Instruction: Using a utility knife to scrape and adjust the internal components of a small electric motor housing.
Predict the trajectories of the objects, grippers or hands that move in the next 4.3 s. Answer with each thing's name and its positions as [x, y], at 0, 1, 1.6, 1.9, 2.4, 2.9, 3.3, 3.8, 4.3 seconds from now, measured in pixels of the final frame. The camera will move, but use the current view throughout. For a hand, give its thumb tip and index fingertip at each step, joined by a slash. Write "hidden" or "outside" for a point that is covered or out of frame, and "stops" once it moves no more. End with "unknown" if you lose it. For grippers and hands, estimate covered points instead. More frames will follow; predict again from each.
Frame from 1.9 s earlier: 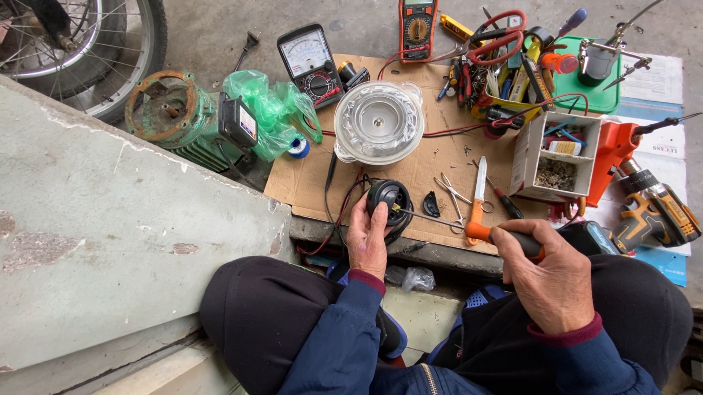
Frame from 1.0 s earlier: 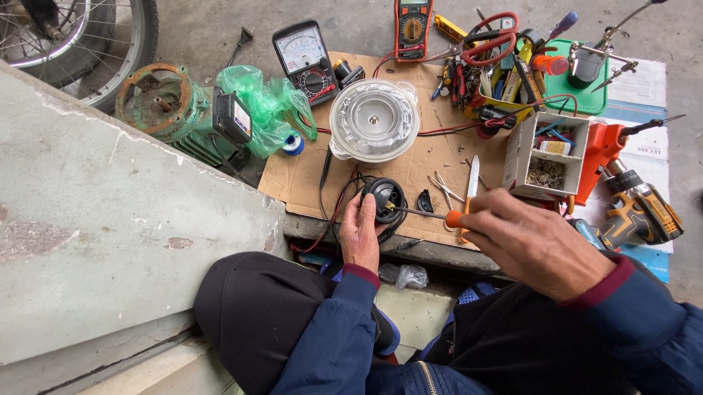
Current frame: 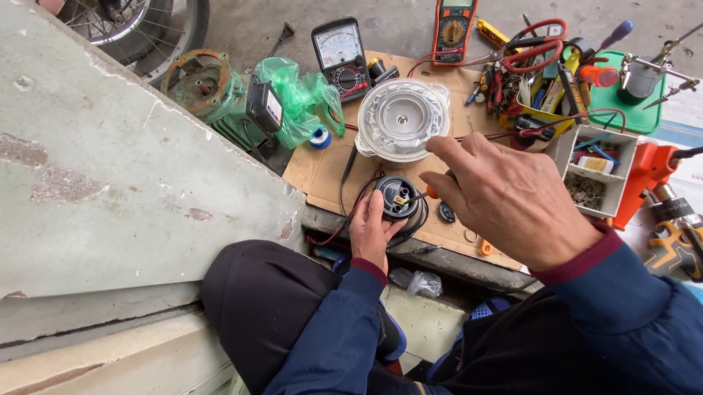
orange and black screwdriver: [434, 191] [443, 177] [448, 171] [448, 172] [443, 174] [458, 161] [525, 133] [519, 207] [517, 212]
left hand: [375, 197]/[383, 191] [381, 193]/[389, 188] [380, 192]/[389, 188] [381, 192]/[389, 188] [380, 191]/[389, 187] [381, 191]/[381, 181] [380, 189]/[384, 180] [394, 191]/[380, 182] [394, 190]/[383, 184]
right hand: [430, 173]/[447, 151] [447, 173]/[437, 152] [452, 163]/[450, 146] [451, 171]/[442, 141] [448, 169]/[436, 145] [444, 161]/[452, 113] [541, 112]/[560, 96] [527, 220]/[537, 205] [514, 228]/[525, 213]

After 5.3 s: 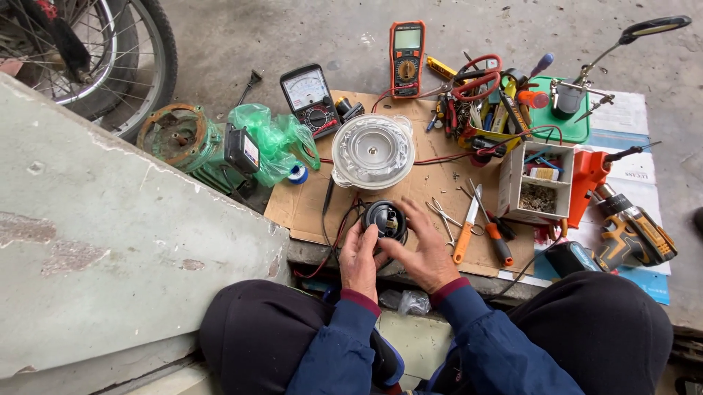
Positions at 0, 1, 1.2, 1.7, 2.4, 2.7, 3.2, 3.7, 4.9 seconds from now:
round black plastic housing: [383, 221] [373, 219] [367, 219] [374, 220] [367, 212] stops
left hand: [374, 225]/[368, 215] [375, 225]/[363, 209] [368, 227]/[355, 210] [366, 226]/[353, 207] [355, 221]/[341, 202] [357, 222]/[341, 202] [356, 223]/[341, 204] [357, 222]/[342, 204] [363, 220]/[349, 205]
right hand: [381, 241]/[394, 199] [382, 252]/[370, 235] [381, 252]/[370, 239] [391, 211]/[388, 199] stops

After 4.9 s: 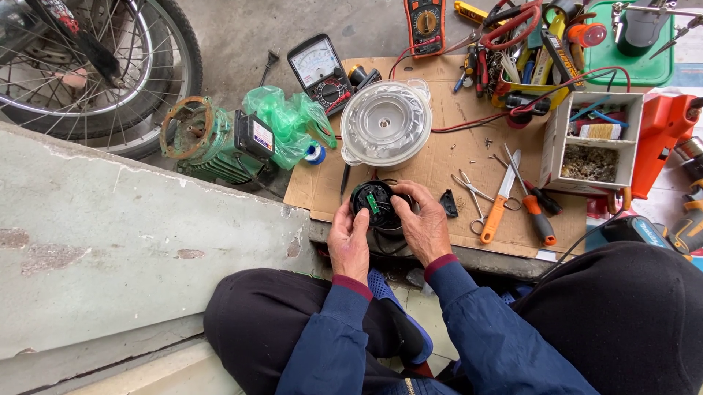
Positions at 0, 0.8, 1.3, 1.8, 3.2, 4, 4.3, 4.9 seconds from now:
left hand: [366, 211]/[354, 195] [375, 207]/[365, 201] [375, 208]/[363, 200] [376, 207]/[363, 198] [376, 206]/[369, 201] [375, 208]/[368, 201] [375, 208]/[366, 199] [374, 207]/[362, 194]

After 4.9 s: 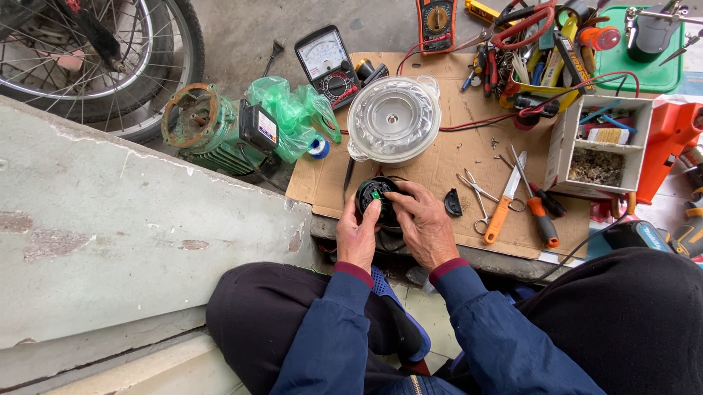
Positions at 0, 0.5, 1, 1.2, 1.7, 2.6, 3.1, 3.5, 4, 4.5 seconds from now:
right hand: [399, 203]/[388, 192] [402, 191]/[403, 180] [399, 204]/[403, 188] [398, 205]/[400, 191] [398, 206]/[399, 194] [403, 212]/[393, 199] [377, 205]/[382, 194] [373, 205]/[379, 191] [373, 205]/[378, 199] [380, 200]/[379, 199]

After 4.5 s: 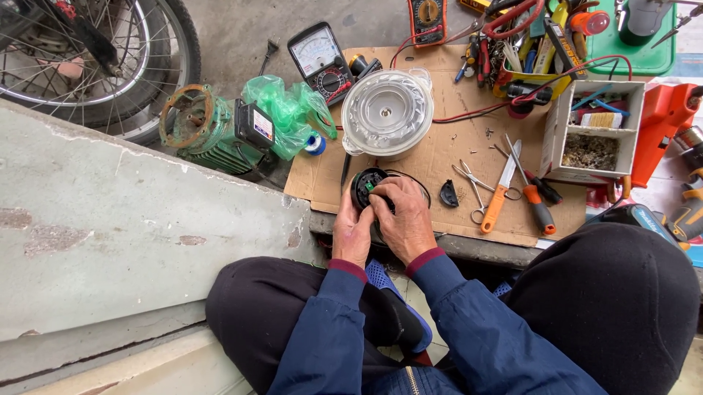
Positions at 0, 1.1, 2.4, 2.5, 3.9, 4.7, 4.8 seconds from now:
round black plastic housing: [370, 189] [368, 190] [371, 194] [370, 194] [374, 196] [394, 203] [395, 202]
left hand: [376, 203]/[356, 174] [374, 199]/[362, 173] [370, 199]/[359, 170] [369, 199]/[359, 171] [371, 203]/[359, 175] [408, 218]/[381, 185] [407, 217]/[381, 186]
right hand: [374, 196]/[372, 194] [377, 190]/[370, 177] [386, 196]/[373, 180] [386, 196]/[373, 181] [392, 195]/[383, 178] [413, 194]/[412, 178] [414, 195]/[413, 181]

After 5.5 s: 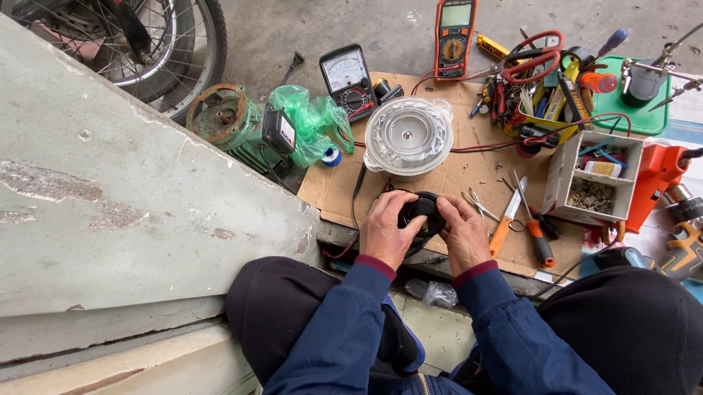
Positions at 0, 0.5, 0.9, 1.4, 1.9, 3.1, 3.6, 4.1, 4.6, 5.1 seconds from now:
round black plastic housing: [422, 214] [426, 214] [427, 213] [419, 213] [409, 214] [403, 197] [404, 196] [403, 196] stops
left hand: [425, 222]/[417, 199] [419, 220]/[414, 198] [420, 219]/[418, 198] [410, 224]/[394, 207] [393, 206]/[392, 199] [403, 214]/[396, 207] [405, 214]/[399, 206] [406, 216]/[396, 206] [410, 219]/[395, 204] [399, 217]/[388, 201]
right hand: [440, 201]/[438, 197] [442, 199]/[439, 197] [444, 199]/[441, 197] [443, 200]/[443, 198] [423, 196]/[423, 187] [401, 205]/[414, 191] [407, 201]/[415, 196] [408, 199]/[417, 193] [405, 203]/[411, 189] [407, 202]/[411, 191]

